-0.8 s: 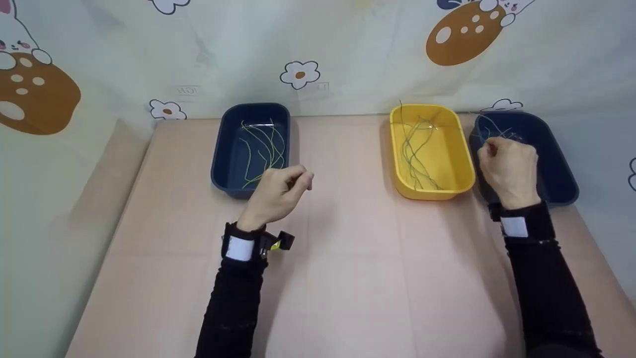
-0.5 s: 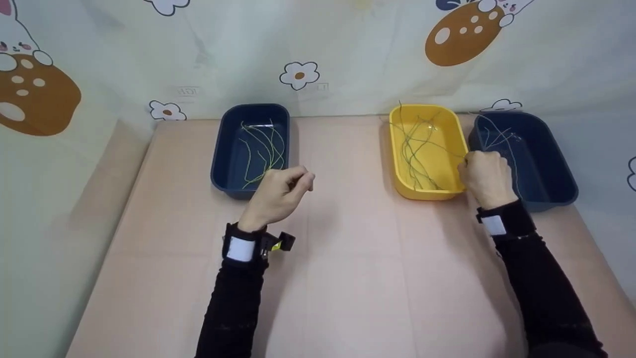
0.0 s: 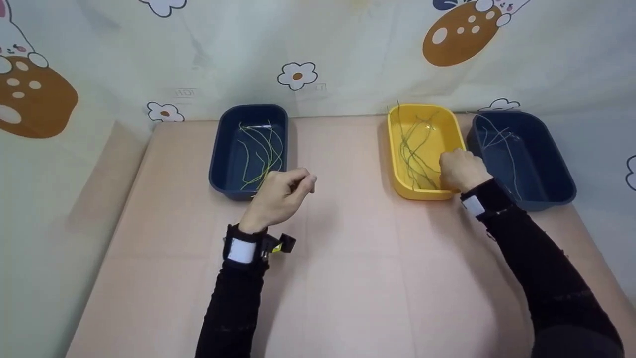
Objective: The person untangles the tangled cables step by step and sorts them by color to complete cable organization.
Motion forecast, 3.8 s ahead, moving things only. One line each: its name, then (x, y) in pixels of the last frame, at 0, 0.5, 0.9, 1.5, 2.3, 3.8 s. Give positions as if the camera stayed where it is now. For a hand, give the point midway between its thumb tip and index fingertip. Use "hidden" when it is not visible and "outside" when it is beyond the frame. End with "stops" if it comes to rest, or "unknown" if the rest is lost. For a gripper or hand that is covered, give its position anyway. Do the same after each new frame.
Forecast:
thin white cable: hidden hidden hidden (330, 188) (347, 184) (505, 143)
left hand: (307, 189) (310, 190) (313, 191) (329, 175) (343, 184) (261, 215)
right hand: (446, 178) (441, 185) (441, 181) (389, 164) (347, 187) (516, 143)

